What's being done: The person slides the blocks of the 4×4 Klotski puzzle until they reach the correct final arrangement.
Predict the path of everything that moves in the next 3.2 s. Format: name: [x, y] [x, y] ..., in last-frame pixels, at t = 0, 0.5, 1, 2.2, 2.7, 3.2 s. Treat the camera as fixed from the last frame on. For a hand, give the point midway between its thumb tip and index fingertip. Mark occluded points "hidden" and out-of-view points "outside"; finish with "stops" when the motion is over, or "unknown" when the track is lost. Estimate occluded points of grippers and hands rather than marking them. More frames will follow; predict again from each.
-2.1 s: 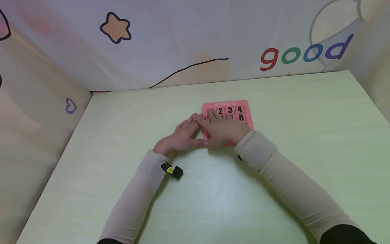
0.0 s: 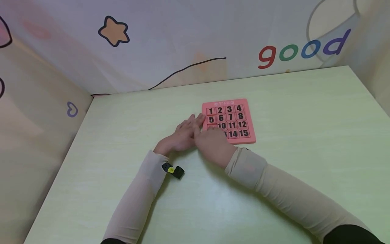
pink number 9 tile: hidden [212, 135] [212, 126] stops
pink number 14 tile: [233, 134] [233, 134] [233, 134] hidden [223, 135] [223, 135]
right hand: [199, 131] [197, 139] [198, 131] [228, 140] [220, 142] [225, 140]

